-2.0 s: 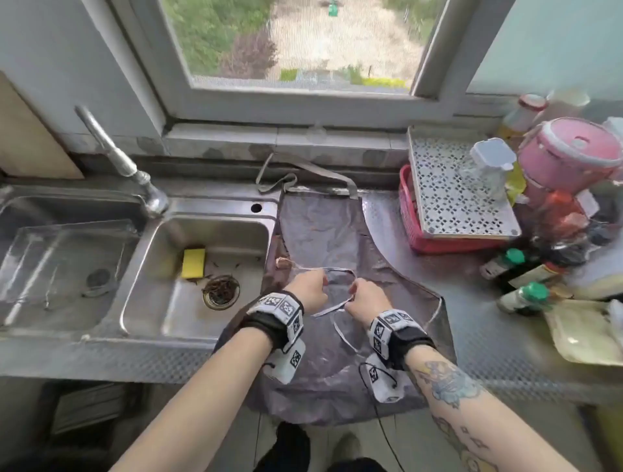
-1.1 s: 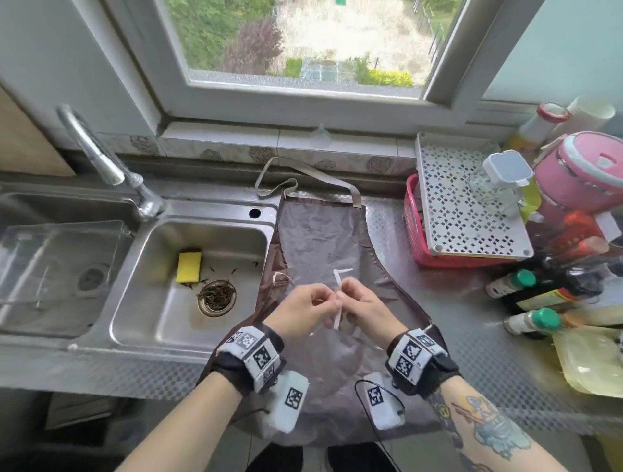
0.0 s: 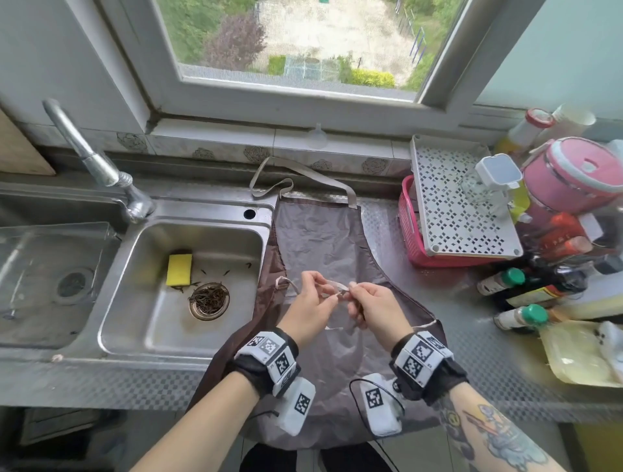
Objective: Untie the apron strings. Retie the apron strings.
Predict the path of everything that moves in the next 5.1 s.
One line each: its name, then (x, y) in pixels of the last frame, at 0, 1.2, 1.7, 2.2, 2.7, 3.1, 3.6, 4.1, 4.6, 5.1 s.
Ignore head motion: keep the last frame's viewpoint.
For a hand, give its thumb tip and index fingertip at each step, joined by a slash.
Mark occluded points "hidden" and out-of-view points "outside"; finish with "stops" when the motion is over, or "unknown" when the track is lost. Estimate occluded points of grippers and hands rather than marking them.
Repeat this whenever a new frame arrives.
left hand: (336, 295)/(325, 284) (345, 296)/(342, 307) (339, 295)/(335, 306) (279, 279)/(275, 284) (265, 284)/(256, 273) (311, 307)/(311, 306) (316, 320)/(316, 307) (318, 283)/(310, 287) (314, 294)/(298, 307) (318, 277)/(314, 291)
right hand: (350, 284)/(345, 299) (346, 308)/(357, 304) (381, 321)/(373, 306) (434, 303)/(431, 319) (405, 311)/(414, 303) (367, 344)/(362, 337) (374, 328)/(376, 323) (394, 311)/(401, 317) (431, 267)/(426, 287) (347, 319)/(351, 319)

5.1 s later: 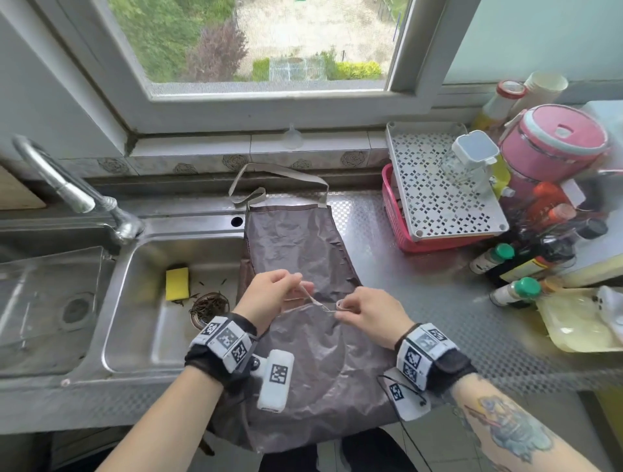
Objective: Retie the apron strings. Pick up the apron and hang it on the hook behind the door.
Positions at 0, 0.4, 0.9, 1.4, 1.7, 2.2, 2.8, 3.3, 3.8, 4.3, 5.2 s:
brown apron with beige straps: (307, 329) (308, 331) (308, 331) (308, 331) (308, 331) (306, 332) (307, 333) (307, 329) (311, 330) (303, 326) (337, 339)
left hand: (300, 276)/(296, 290) (309, 276)/(311, 290) (312, 284)/(322, 289) (314, 286)/(325, 286) (317, 290)/(327, 282) (328, 297)/(326, 283) (331, 311)/(323, 308) (329, 299)/(315, 297) (305, 302)/(293, 305) (262, 298)/(232, 300) (286, 275)/(275, 233)
right hand: (335, 313)/(340, 313) (350, 312)/(372, 324) (358, 312)/(353, 298) (349, 322)/(359, 334) (339, 300)/(330, 307) (326, 309)/(320, 295) (336, 293)/(334, 306) (326, 296)/(338, 318) (364, 326)/(374, 334) (310, 302)/(318, 293) (333, 327)/(327, 312)

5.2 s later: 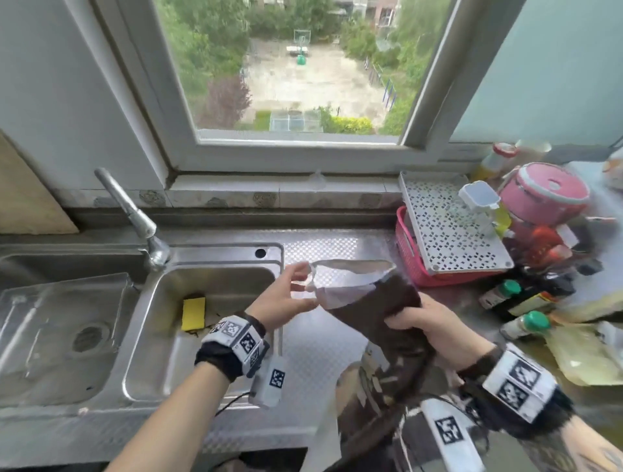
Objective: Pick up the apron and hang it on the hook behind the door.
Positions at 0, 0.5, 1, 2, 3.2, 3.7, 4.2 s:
brown apron with beige straps: (385, 355) outside hidden hidden hidden hidden hidden
left hand: (328, 299)/(314, 261) outside unknown
right hand: (396, 336)/(384, 325) outside unknown

